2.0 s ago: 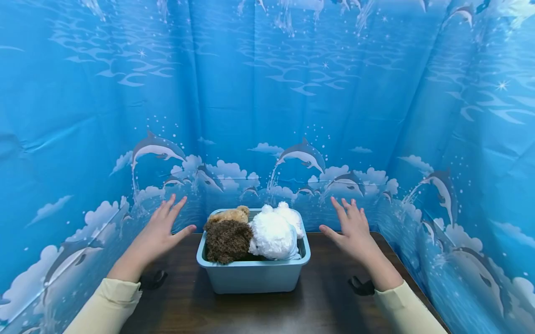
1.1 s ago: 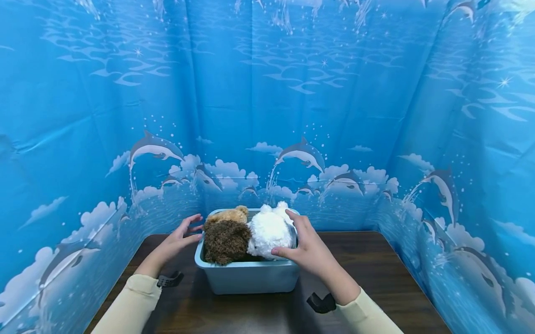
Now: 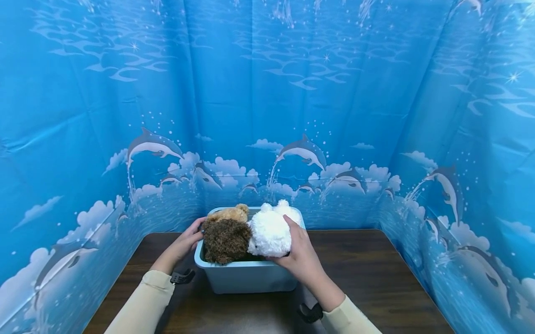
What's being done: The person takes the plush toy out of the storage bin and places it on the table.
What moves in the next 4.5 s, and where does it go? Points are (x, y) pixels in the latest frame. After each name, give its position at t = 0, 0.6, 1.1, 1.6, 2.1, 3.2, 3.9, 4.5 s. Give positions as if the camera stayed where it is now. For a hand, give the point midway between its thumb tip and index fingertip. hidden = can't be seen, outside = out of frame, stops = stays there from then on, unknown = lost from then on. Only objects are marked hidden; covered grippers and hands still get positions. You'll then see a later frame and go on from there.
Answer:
white teddy bear in blue shirt: (269, 234) (270, 234) (270, 235) (269, 235) (272, 234) (278, 231) (290, 219) (308, 209)
right hand: (269, 237) (268, 238) (268, 239) (268, 239) (271, 239) (280, 233) (299, 218) (323, 212)

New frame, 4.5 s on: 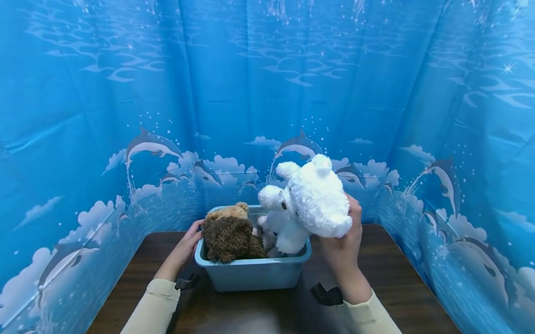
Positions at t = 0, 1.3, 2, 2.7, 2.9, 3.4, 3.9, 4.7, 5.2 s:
white teddy bear in blue shirt: (306, 204) (365, 192) (369, 207) (371, 220) (374, 221) (378, 225) (380, 228) (382, 231) (385, 232)
right hand: (320, 206) (377, 191) (379, 202) (379, 210) (382, 211) (388, 214) (387, 219) (391, 229) (396, 231)

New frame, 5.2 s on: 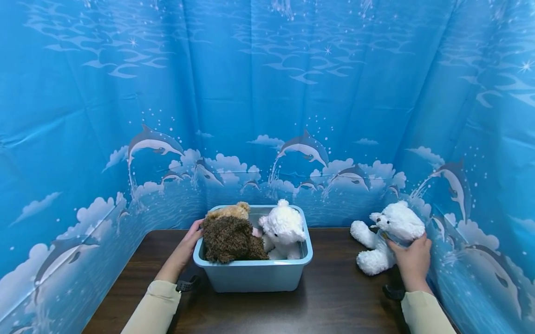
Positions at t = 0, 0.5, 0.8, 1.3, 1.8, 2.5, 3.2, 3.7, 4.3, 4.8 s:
right hand: (401, 236) (407, 241) (407, 239) (407, 244) (410, 242) (399, 221) (338, 163) (287, 167) (269, 205) (270, 219)

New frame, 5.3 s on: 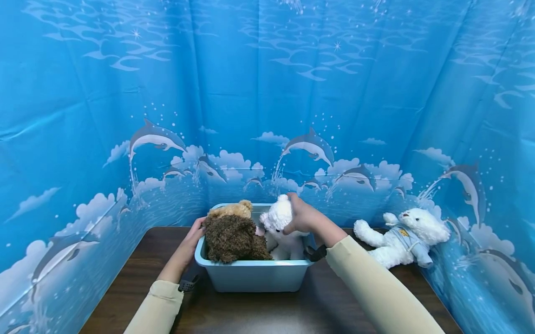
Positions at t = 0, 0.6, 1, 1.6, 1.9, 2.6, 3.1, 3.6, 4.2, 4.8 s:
fluffy pinkish-white teddy bear: (283, 228) (285, 219) (293, 202) (324, 193) (336, 202) (376, 222) (389, 241) (404, 259) (418, 276) (420, 280)
right hand: (278, 211) (280, 199) (292, 181) (330, 174) (343, 183) (385, 200) (403, 221) (424, 234) (438, 249) (443, 253)

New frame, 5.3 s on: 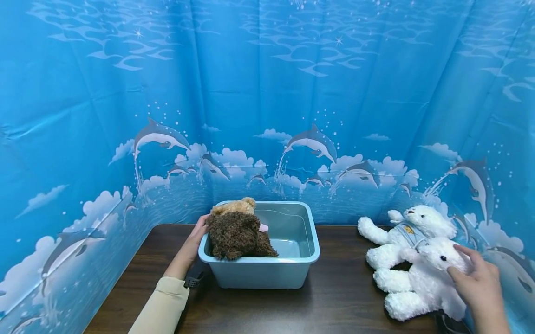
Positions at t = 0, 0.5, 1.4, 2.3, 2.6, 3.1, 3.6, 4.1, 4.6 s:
right hand: (452, 258) (454, 267) (461, 270) (431, 240) (389, 232) (317, 228) (267, 212) (250, 198) (231, 214)

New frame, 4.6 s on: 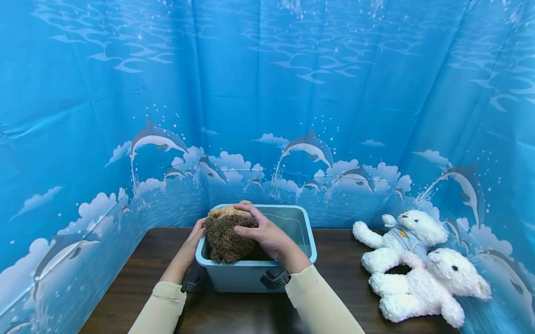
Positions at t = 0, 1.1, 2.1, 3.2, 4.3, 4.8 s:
dark brown teddy bear: (232, 239) (231, 239) (235, 231) (318, 198) (363, 216) (352, 229)
right hand: (230, 216) (228, 235) (234, 222) (334, 184) (378, 199) (364, 212)

